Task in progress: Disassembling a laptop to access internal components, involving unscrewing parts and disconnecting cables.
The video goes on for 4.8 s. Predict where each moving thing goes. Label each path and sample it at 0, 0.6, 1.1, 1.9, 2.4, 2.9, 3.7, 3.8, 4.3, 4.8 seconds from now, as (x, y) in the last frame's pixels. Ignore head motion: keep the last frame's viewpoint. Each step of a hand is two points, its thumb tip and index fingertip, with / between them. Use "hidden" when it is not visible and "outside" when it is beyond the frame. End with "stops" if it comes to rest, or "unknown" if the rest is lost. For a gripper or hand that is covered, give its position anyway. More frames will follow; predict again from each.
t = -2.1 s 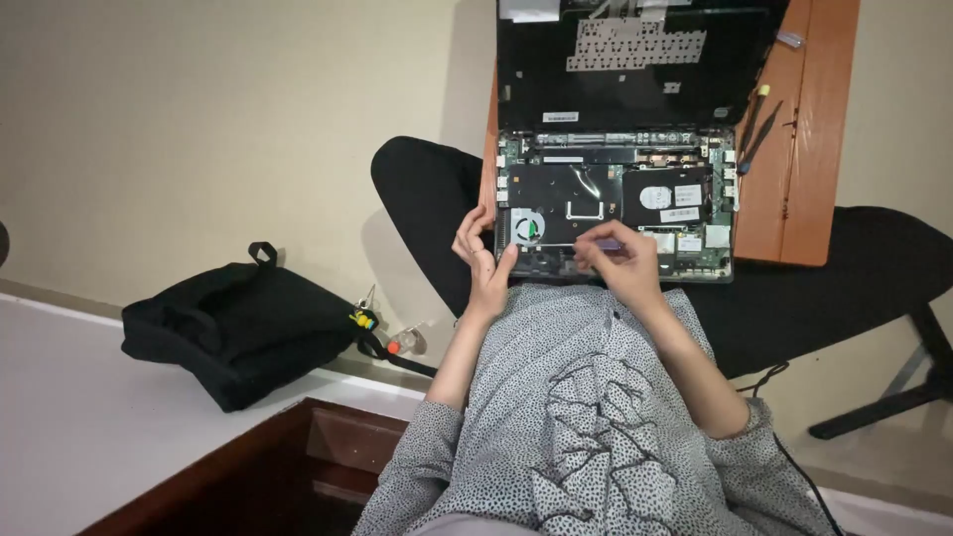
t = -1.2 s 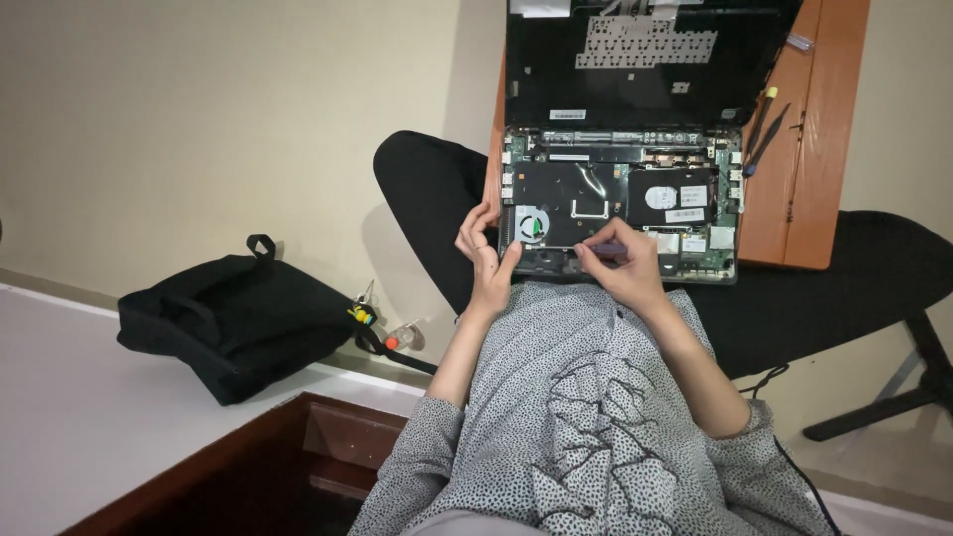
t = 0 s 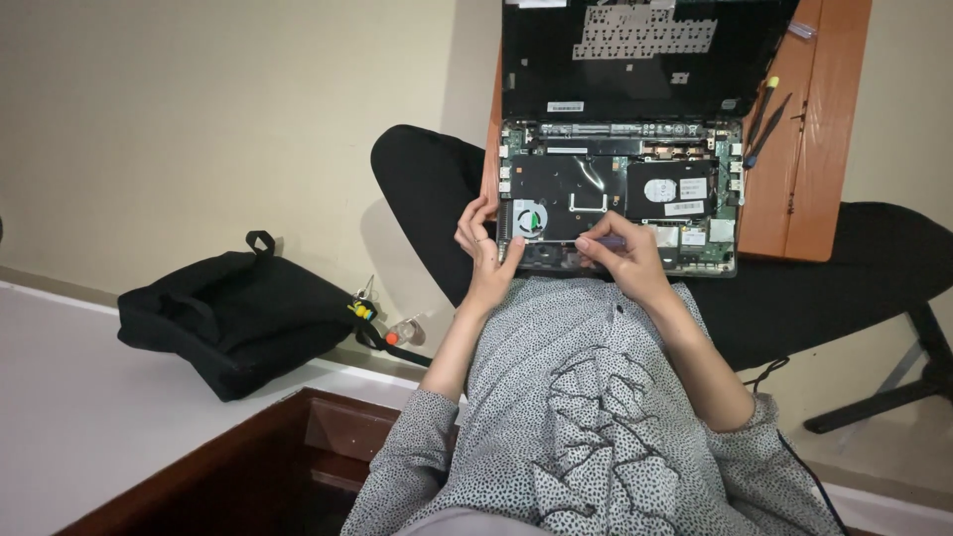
opened black laptop: (622, 128) (624, 127) (625, 128) (629, 125) (631, 126) (627, 127) (631, 106) (629, 104) stops
purple-handled screwdriver: (600, 241) (600, 243) (599, 246) (739, 197) (732, 196) (748, 196) (926, 146) (932, 150) (918, 161) (900, 193)
left hand: (524, 238)/(497, 206) (525, 238)/(498, 207) (522, 236)/(495, 207) (523, 237)/(495, 206) (539, 224)/(523, 182) (685, 185)/(680, 161) (690, 171)/(688, 148) (691, 169)/(688, 148) (688, 169)/(685, 148) (696, 169)/(682, 149)
right hand: (575, 243)/(579, 241) (575, 246)/(578, 243) (574, 251)/(577, 248) (740, 200)/(743, 176) (734, 200)/(737, 176) (739, 197)/(755, 169) (932, 130)/(929, 121) (950, 139)/(925, 142) (906, 146)/(897, 153) (873, 177)/(872, 173)

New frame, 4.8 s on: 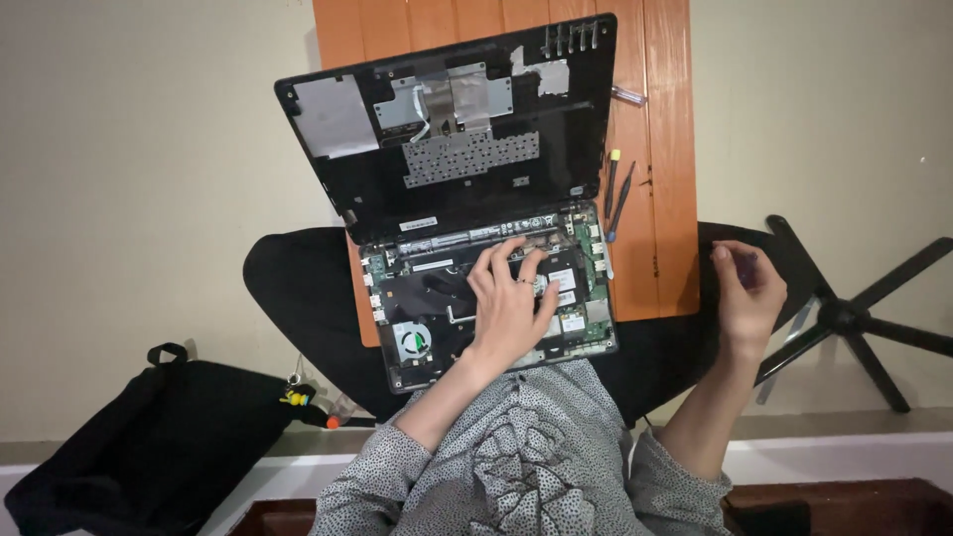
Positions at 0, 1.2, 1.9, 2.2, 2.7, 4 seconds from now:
purple-handled screwdriver: (743, 264) (689, 275) (689, 274) (688, 275) (692, 278) (677, 265)
right hand: (719, 249)/(718, 244) (662, 278)/(671, 274) (662, 277)/(669, 271) (661, 277)/(668, 273) (662, 280)/(672, 272) (656, 258)/(663, 257)

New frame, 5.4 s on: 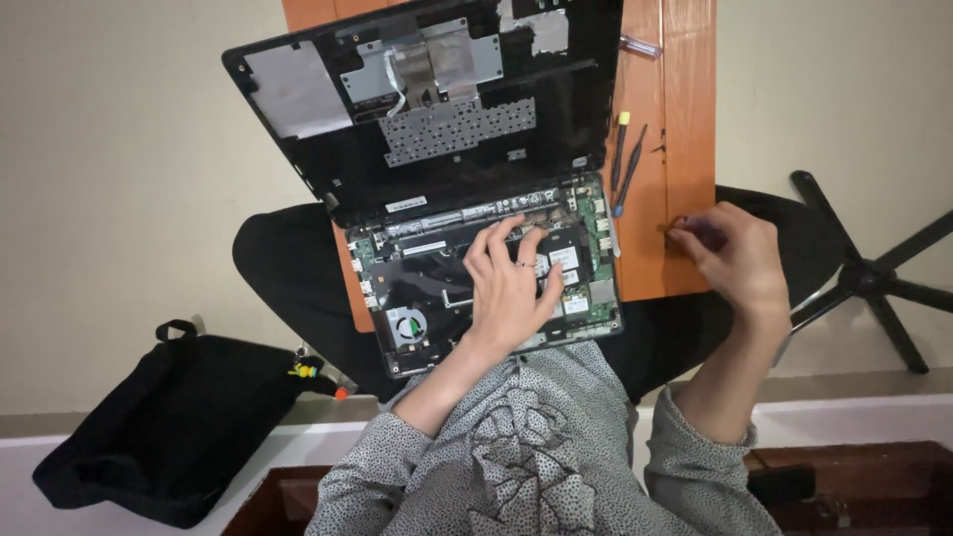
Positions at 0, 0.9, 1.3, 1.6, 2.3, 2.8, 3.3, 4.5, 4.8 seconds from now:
purple-handled screwdriver: (706, 234) (709, 153) (697, 135) (695, 136) (697, 158) (687, 177) (696, 231) (688, 195) (695, 195)
right hand: (675, 235)/(681, 226) (681, 156)/(683, 161) (673, 138)/(670, 139) (671, 139)/(670, 135) (695, 156)/(673, 148) (686, 174)/(668, 170) (701, 233)/(678, 226) (690, 192)/(674, 147) (689, 191)/(676, 150)

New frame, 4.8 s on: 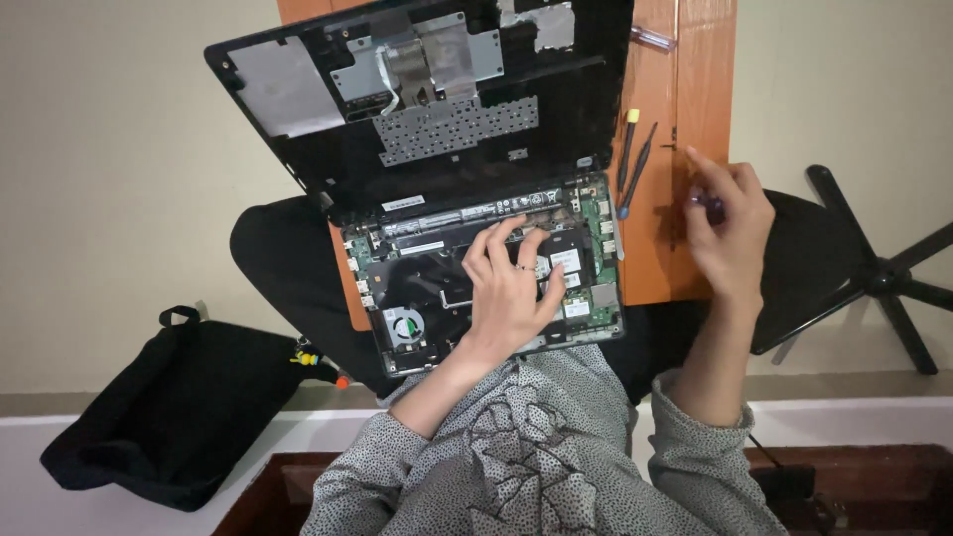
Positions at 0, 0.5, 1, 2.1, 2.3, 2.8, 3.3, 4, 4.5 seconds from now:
purple-handled screwdriver: (704, 201) (710, 267) (701, 264) (769, 263) (769, 269) (730, 261) (707, 253) (722, 260) (726, 255)
tiny black screw: hidden hidden hidden (741, 253) (748, 270) hidden hidden (688, 234) hidden
right hand: (698, 196)/(687, 153) (673, 256)/(692, 276) (678, 254)/(683, 250) (741, 248)/(742, 261) (748, 279)/(758, 307) (697, 248)/(695, 249) (697, 241)/(692, 239) (696, 235)/(700, 237) (696, 228)/(702, 233)

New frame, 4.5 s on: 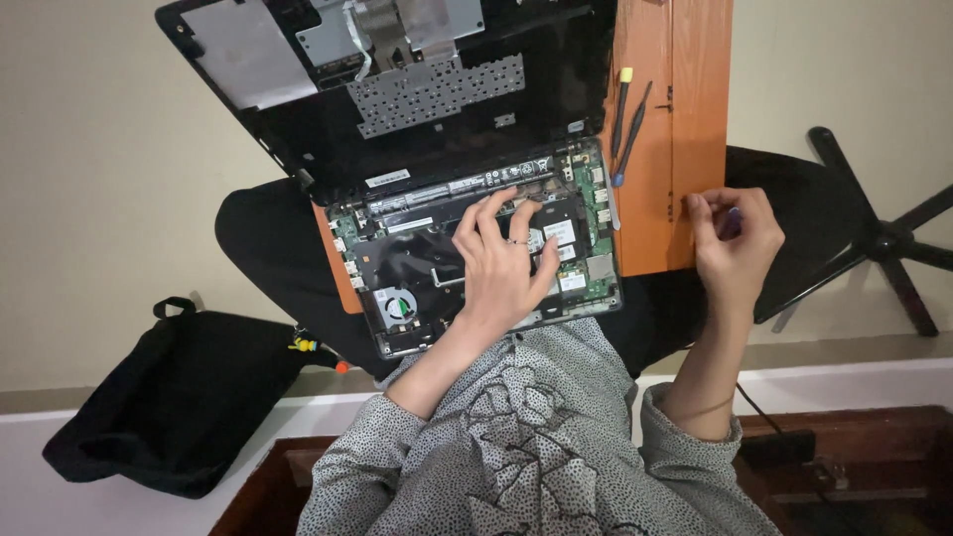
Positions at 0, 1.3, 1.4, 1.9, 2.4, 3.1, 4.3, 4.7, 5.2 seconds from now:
purple-handled screwdriver: (728, 219) (726, 220) (725, 220) (731, 218) (734, 216) (731, 218) (733, 181) (749, 154) (719, 229)
right hand: (696, 192)/(703, 197) (680, 203)/(700, 201) (671, 208)/(700, 201) (690, 210)/(706, 205) (698, 211)/(706, 206) (690, 216)/(705, 207) (708, 171)/(712, 163) (713, 142)/(718, 146) (676, 224)/(684, 221)

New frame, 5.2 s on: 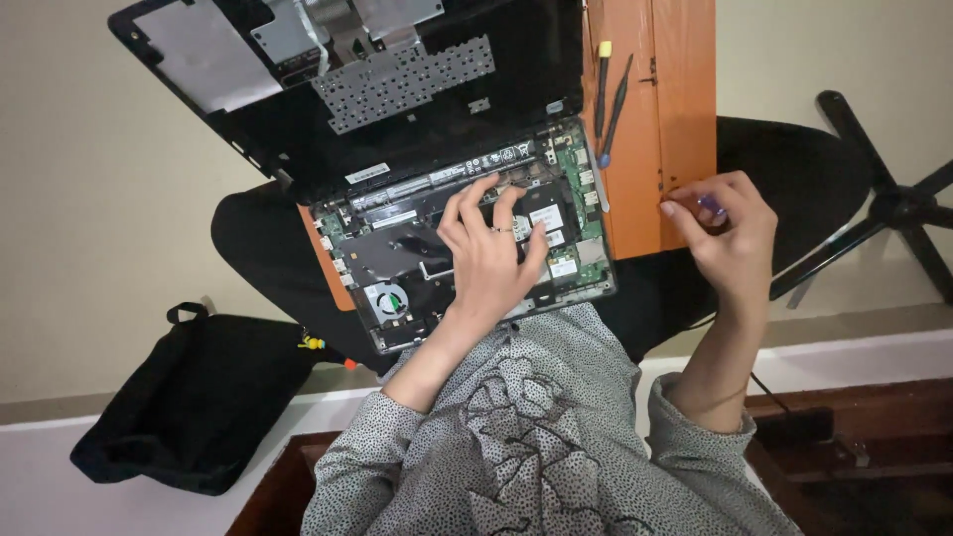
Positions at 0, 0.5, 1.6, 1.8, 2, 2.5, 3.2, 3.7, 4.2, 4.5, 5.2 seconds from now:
right hand: (665, 203)/(674, 199) (665, 205)/(672, 195) (682, 190)/(681, 184) (682, 189)/(679, 182) (681, 186)/(678, 177) (678, 184)/(675, 175) (669, 198)/(669, 190) (663, 197)/(667, 192) (663, 203)/(670, 203) stops

